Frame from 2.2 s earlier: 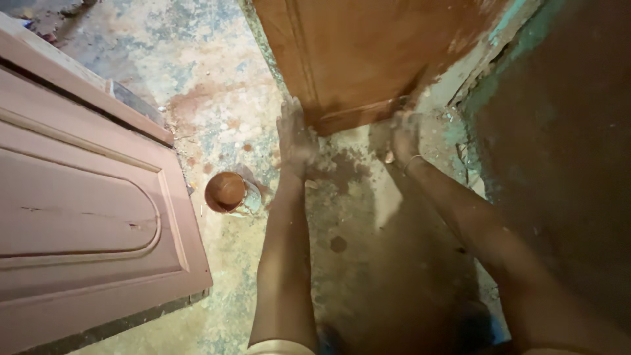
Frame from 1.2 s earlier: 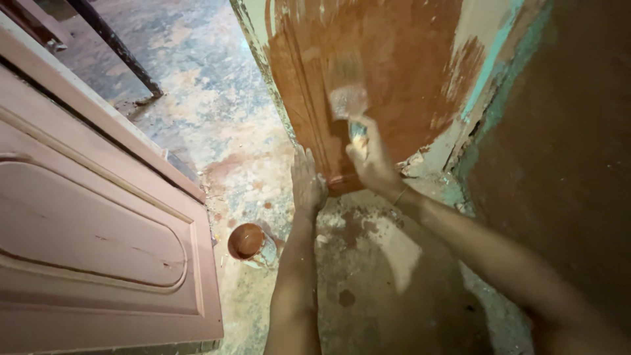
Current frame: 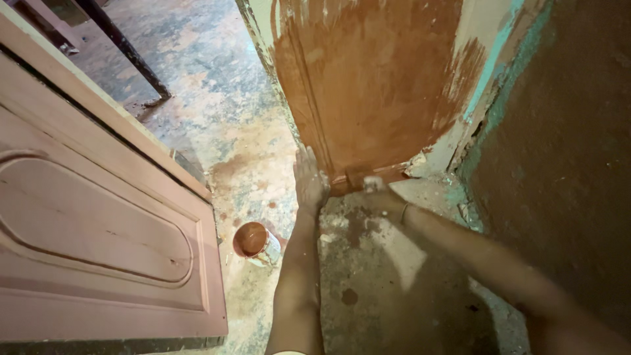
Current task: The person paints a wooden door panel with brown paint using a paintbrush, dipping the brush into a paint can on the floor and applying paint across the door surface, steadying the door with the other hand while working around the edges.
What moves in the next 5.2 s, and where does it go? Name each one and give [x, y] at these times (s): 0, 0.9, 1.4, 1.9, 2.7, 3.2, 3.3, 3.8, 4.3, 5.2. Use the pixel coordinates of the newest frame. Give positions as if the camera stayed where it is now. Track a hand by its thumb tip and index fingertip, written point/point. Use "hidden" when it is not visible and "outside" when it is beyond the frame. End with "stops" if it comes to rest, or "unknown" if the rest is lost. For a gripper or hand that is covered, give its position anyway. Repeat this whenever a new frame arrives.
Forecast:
wide paintbrush: [363, 180] [383, 172] [396, 105] [422, 113] [448, 100] [435, 171] [440, 154] [430, 141] [357, 127] [345, 173]
left hand: [321, 174]/[307, 147] [336, 166]/[325, 137] [352, 167]/[345, 139] [364, 163]/[358, 134] [368, 163]/[363, 133] [365, 163]/[360, 134] [366, 163]/[361, 134] [363, 165]/[355, 137] [316, 165]/[299, 141] [314, 177]/[294, 157]
right hand: [359, 190]/[358, 170] [377, 181]/[379, 160] [398, 155]/[400, 127] [418, 152]/[424, 127] [443, 143]/[452, 119] [437, 180]/[431, 175] [440, 167]/[439, 153] [428, 164]/[431, 147] [357, 155]/[362, 131] [347, 196]/[358, 175]

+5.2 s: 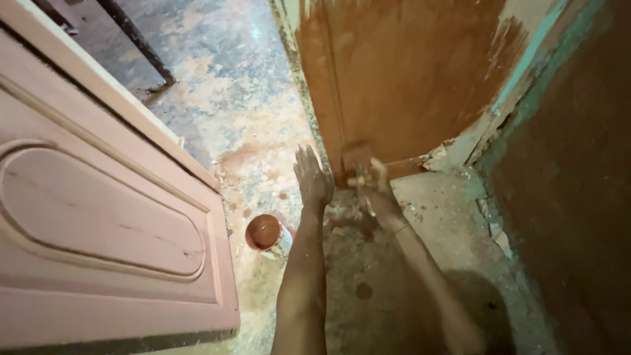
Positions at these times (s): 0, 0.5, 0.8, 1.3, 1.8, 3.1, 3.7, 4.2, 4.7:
wide paintbrush: [359, 165] [357, 163] [361, 158] [355, 172] [357, 118] [350, 120] [354, 189] [331, 147] [330, 147]
left hand: [326, 168]/[307, 147] [331, 168]/[316, 144] [333, 168]/[318, 144] [331, 171]/[314, 146] [333, 173]/[318, 148] [328, 169]/[309, 145] [326, 170]/[307, 145] [311, 169]/[289, 154] [307, 166]/[285, 155]
right hand: [361, 188]/[372, 167] [363, 188]/[363, 167] [380, 183]/[370, 156] [370, 188]/[361, 172] [379, 171]/[376, 155] [376, 168]/[371, 148] [356, 201]/[354, 185] [352, 197]/[344, 163] [344, 204]/[340, 169]

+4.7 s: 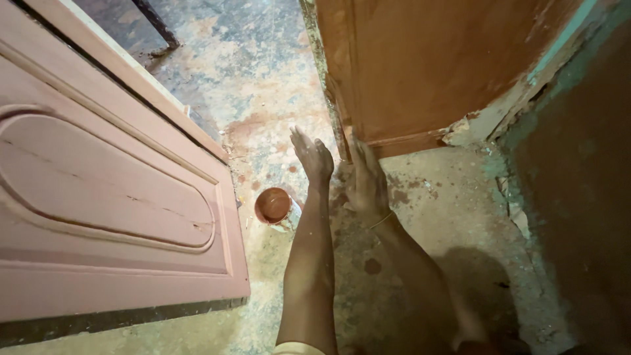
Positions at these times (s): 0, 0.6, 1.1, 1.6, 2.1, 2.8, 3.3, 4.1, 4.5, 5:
wide paintbrush: [344, 118] [346, 114] [345, 114] [349, 145] [365, 118] [386, 93] [394, 163] [370, 178] [372, 107] [376, 174]
left hand: [318, 138]/[295, 126] [323, 141]/[301, 125] [323, 139]/[302, 125] [322, 140]/[301, 125] [326, 140]/[306, 123] [332, 141]/[312, 123] [338, 141]/[321, 123] [334, 141]/[317, 124] stops
right hand: [356, 178]/[354, 142] [360, 173]/[358, 140] [360, 166]/[357, 135] [355, 188]/[353, 151] [364, 170]/[376, 143] [387, 160]/[396, 137] [400, 181]/[398, 167] [372, 193]/[368, 181] [384, 170]/[390, 149] [376, 179]/[374, 169]

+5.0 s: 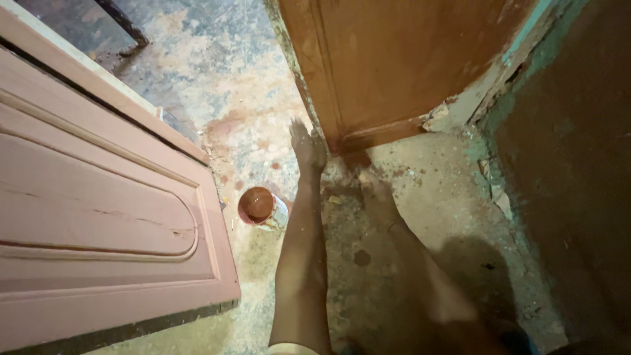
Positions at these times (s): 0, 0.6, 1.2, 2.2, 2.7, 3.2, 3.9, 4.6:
wide paintbrush: [360, 166] [363, 140] [359, 24] [390, 77] [436, 77] [441, 111] [510, 31] outside
left hand: [315, 130]/[295, 114] [314, 133]/[296, 118] [311, 115]/[311, 107] [405, 117]/[411, 115] [437, 100]/[445, 96] [439, 146]/[437, 136] [478, 88]/[480, 49] [473, 63]/[482, 22]
right hand: [360, 171]/[358, 161] [370, 162]/[369, 143] [374, 98]/[375, 70] [455, 104]/[457, 67] [478, 106]/[487, 63] [485, 98]/[495, 65] [486, 111]/[497, 77] [492, 109]/[495, 81]

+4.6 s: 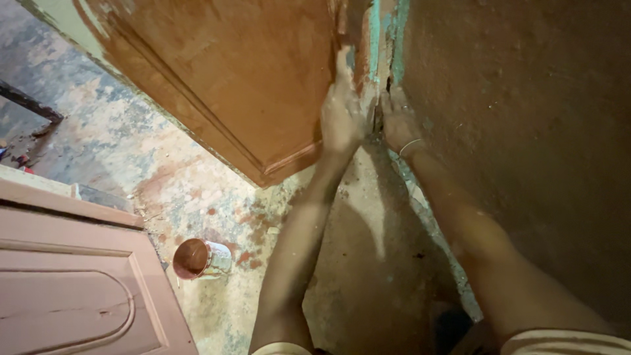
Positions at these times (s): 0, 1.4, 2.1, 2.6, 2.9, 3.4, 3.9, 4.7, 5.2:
wide paintbrush: [343, 35] [325, 94] [331, 95] [336, 120] [334, 117] [295, 149] [280, 169] [244, 200] [261, 164]
left hand: [345, 87]/[341, 53] [323, 125]/[324, 109] [330, 130]/[326, 109] [331, 143]/[329, 128] [329, 143]/[329, 126] [296, 163]/[293, 146] [301, 166]/[296, 160] [249, 191]/[237, 189] [288, 170]/[278, 162]
right hand: [390, 116]/[385, 92] [378, 118]/[372, 94] [379, 124]/[373, 101] [374, 124]/[367, 103] [376, 124]/[367, 99] [359, 123]/[352, 100] [356, 134]/[349, 107] [362, 140]/[351, 118] [296, 162]/[285, 165]

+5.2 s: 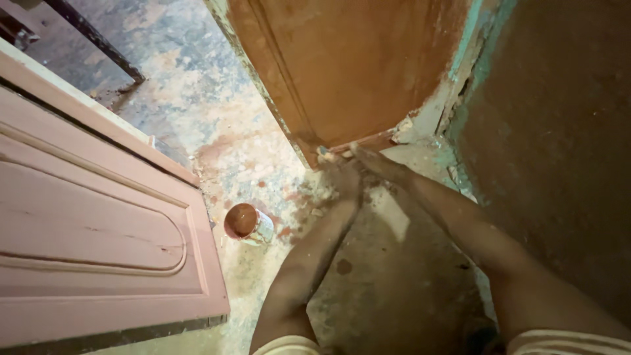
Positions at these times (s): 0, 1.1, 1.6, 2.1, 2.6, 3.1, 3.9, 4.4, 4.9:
wide paintbrush: [315, 147] [344, 110] [334, 84] [348, 127] [325, 58] [347, 131] [341, 98] [343, 122] [316, 86]
left hand: [341, 156]/[331, 148] [352, 146]/[348, 136] [341, 121]/[336, 102] [356, 150]/[351, 139] [340, 114]/[332, 91] [357, 152]/[354, 144] [350, 130]/[345, 116] [355, 141]/[360, 136] [330, 124]/[323, 106]
right hand: [351, 150]/[338, 151] [347, 134]/[345, 134] [349, 114]/[343, 116] [348, 138]/[342, 142] [345, 109]/[338, 110] [352, 145]/[347, 154] [350, 124]/[345, 128] [354, 134]/[348, 143] [335, 121]/[330, 124]

